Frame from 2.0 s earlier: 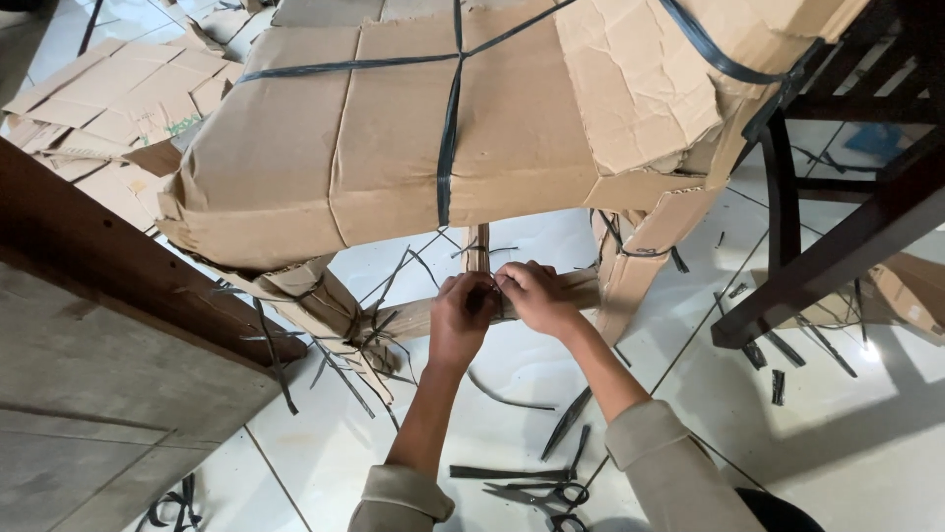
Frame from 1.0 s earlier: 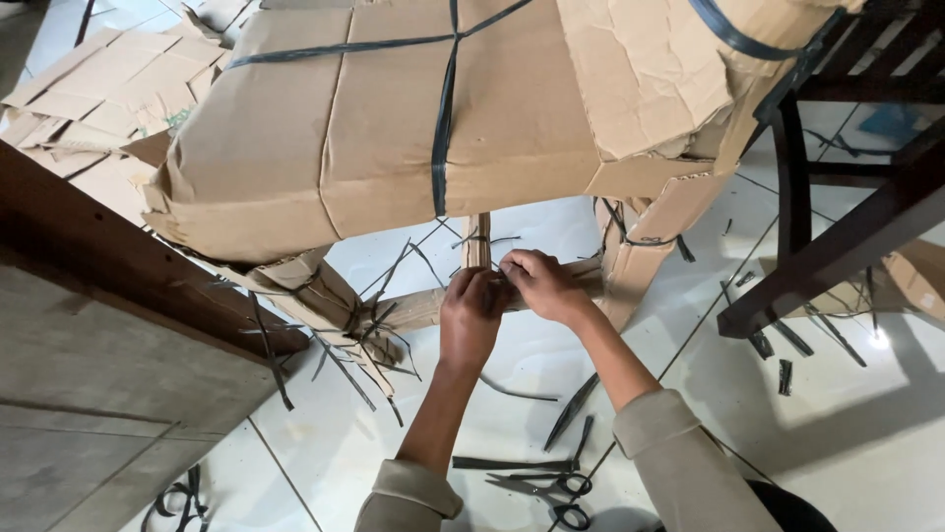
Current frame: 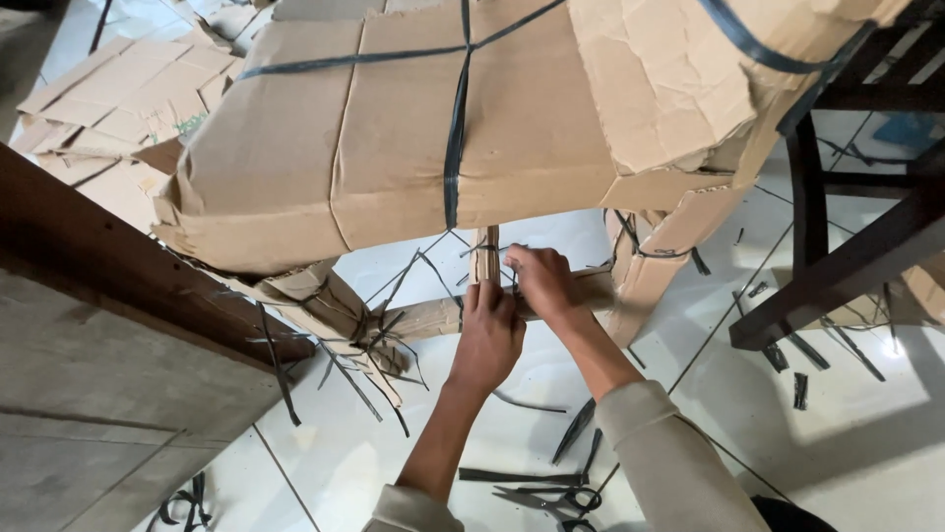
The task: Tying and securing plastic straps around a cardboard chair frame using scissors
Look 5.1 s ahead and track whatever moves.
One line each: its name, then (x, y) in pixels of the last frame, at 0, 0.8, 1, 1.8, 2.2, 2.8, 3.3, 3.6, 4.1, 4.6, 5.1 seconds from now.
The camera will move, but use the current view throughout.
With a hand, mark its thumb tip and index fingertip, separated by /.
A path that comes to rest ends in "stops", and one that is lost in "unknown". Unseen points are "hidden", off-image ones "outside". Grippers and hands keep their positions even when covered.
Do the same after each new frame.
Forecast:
thin curved black strap: (521, 403) (521, 403) (508, 404) (459, 434) (457, 445) (509, 473) (487, 529) stops
wide black plastic strap: (520, 477) (520, 477) (520, 477) (512, 482) (508, 442) (530, 408) (548, 384) (520, 406) (479, 402) (512, 411) (517, 422)
left hand: (518, 315)/(512, 318) (512, 374)/(510, 364) (502, 400)/(499, 393) (469, 416)/(474, 415) (460, 418)/(464, 417) (517, 408)/(521, 407) (521, 440)/(486, 398) (526, 408)/(525, 396) (484, 394)/(488, 391) (506, 411)/(509, 405) (505, 411)/(511, 405)
right hand: (512, 258)/(510, 271) (519, 353)/(522, 340) (521, 408)/(518, 392) (530, 451)/(529, 442) (531, 437)/(528, 432) (531, 404)/(528, 402) (552, 382)/(552, 377) (523, 404)/(519, 401) (500, 423)/(496, 425) (508, 419)/(510, 423) (518, 398)/(521, 404)

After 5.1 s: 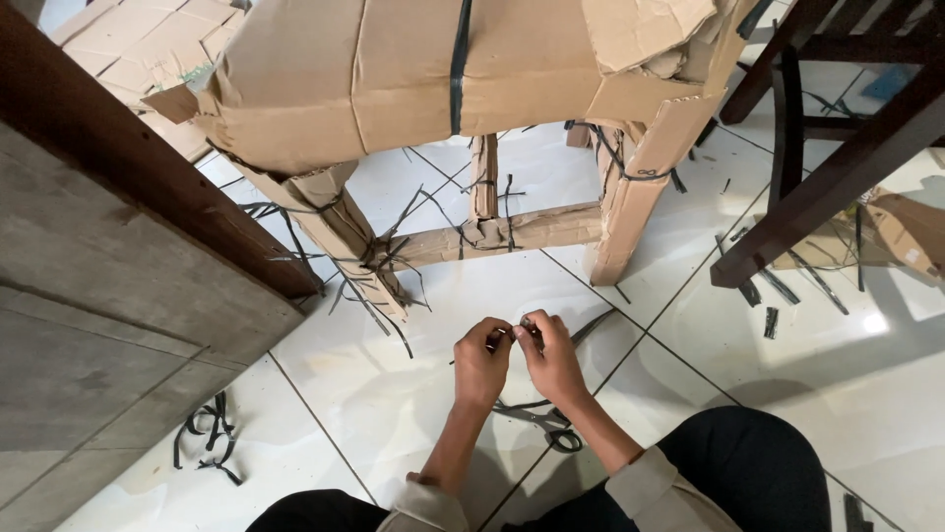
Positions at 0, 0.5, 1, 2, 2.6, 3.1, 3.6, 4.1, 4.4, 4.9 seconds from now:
wide black plastic strap: (514, 331) (515, 331) (508, 334) (514, 335) (533, 348) (547, 357) (538, 353) (517, 353) (518, 322) (537, 320)
left hand: (505, 339)/(511, 334) (508, 336)/(508, 329) (501, 334)/(496, 329) (505, 336)/(505, 330) (525, 359)/(533, 360) (538, 379)/(544, 389) (535, 363)/(541, 377) (513, 362)/(525, 365) (518, 347)/(524, 352) (531, 354)/(542, 366)
right hand: (517, 326)/(519, 332) (518, 325)/(516, 328) (518, 331)/(509, 335) (522, 323)/(522, 335) (531, 316)/(533, 330) (548, 312)/(553, 318) (536, 322)/(541, 329) (551, 308)/(568, 289) (534, 312)/(527, 307) (539, 317)/(529, 322)

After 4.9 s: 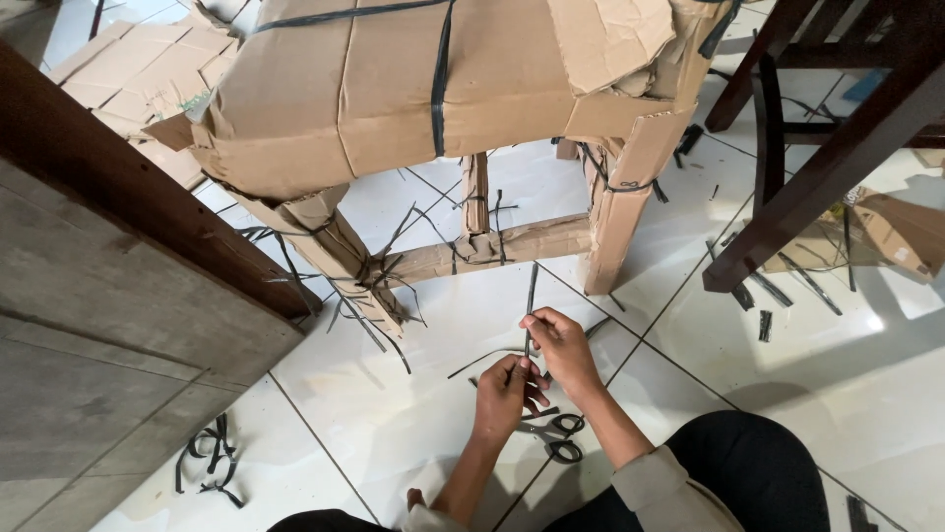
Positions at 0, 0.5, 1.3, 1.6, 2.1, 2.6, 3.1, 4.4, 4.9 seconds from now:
wide black plastic strap: (529, 328) (530, 335) (502, 340) (499, 338) (507, 333) (508, 341) (515, 343) (573, 336) (575, 323)
left hand: (525, 362)/(536, 374) (535, 374)/(548, 390) (505, 336)/(503, 331) (497, 335)/(499, 335) (501, 338)/(500, 337) (501, 341)/(502, 343) (501, 340)/(508, 343) (497, 341)/(513, 340) (533, 344)/(544, 342)
right hand: (530, 325)/(522, 330) (529, 329)/(524, 334) (508, 342)/(501, 344) (509, 342)/(505, 346) (518, 336)/(511, 337) (515, 339)/(512, 340) (523, 334)/(517, 339) (633, 273)/(633, 259) (591, 239)/(623, 226)

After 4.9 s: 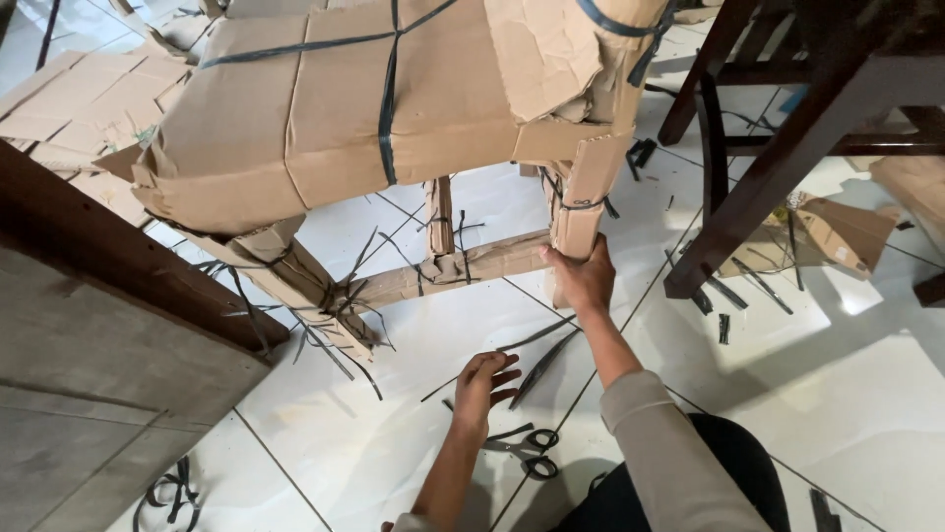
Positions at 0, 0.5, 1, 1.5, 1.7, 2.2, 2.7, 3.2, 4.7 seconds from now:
cardboard-wrapped chair: (388, 136) (389, 157) (367, 144) stops
wide black plastic strap: (534, 337) (552, 354) (534, 327) (534, 264) (525, 252) (502, 266) (504, 264) (505, 266) (529, 281)
left hand: (496, 360)/(506, 357) (522, 323)/(528, 321) (527, 318)/(534, 319) (522, 321)/(526, 306) (523, 336)/(519, 306) (527, 332)/(528, 306) (525, 329)/(526, 302) (528, 329)/(527, 311) (520, 291)/(519, 272)
right hand: (545, 253)/(575, 239) (561, 289)/(602, 274) (529, 357)/(546, 306) (531, 272)/(528, 265) (523, 271)/(520, 263) (502, 268)/(516, 275) (503, 265)/(516, 266) (497, 263)/(519, 271) (535, 310)/(535, 308)

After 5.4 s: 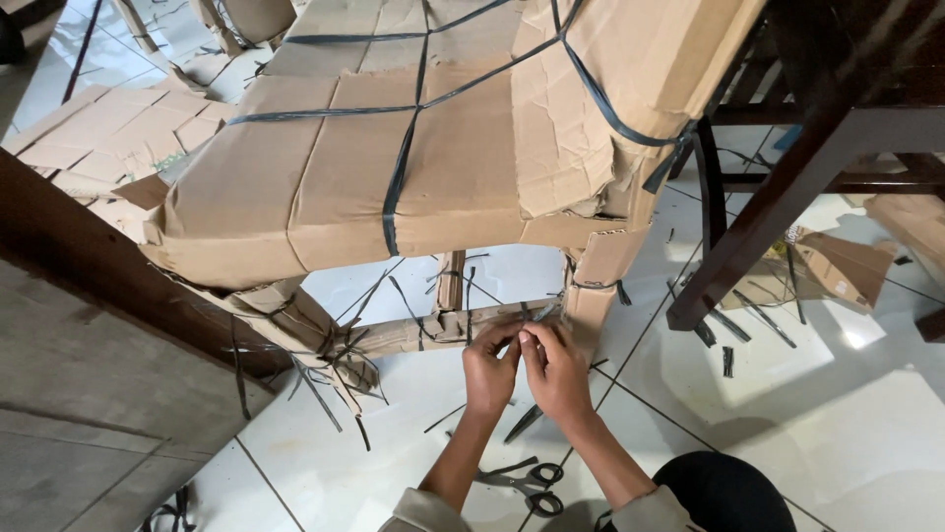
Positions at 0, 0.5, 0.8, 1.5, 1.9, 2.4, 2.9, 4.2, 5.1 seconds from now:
left hand: (522, 337)/(527, 326) (523, 329)/(525, 332) (536, 341)/(542, 335) (523, 341)/(531, 331) (523, 344)/(529, 334) (527, 344)/(534, 345) (530, 377)/(538, 368) (533, 350)/(555, 339) (526, 313)/(524, 316)
right hand: (525, 336)/(522, 329) (534, 344)/(530, 317) (546, 345)/(528, 325) (532, 339)/(529, 334) (534, 336)/(525, 329) (528, 323)/(528, 323) (531, 313)/(533, 310) (535, 348)/(538, 344) (543, 345)/(536, 337)

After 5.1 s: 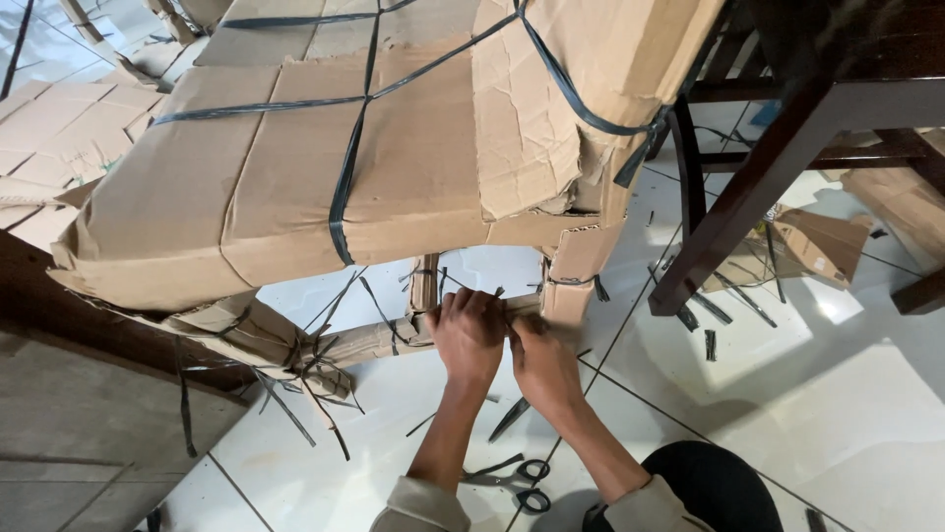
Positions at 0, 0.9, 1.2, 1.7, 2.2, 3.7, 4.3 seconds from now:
left hand: (499, 305)/(497, 308) (510, 305)/(520, 305) (507, 316)/(515, 312) (498, 320)/(503, 326) (498, 324)/(502, 321) (501, 323)/(509, 318) (493, 325)/(505, 318)
right hand: (517, 337)/(510, 329) (530, 341)/(529, 349) (522, 326)/(520, 331) (508, 316)/(508, 300) (506, 331)/(504, 330) (510, 324)/(502, 304) (512, 322)/(512, 312)

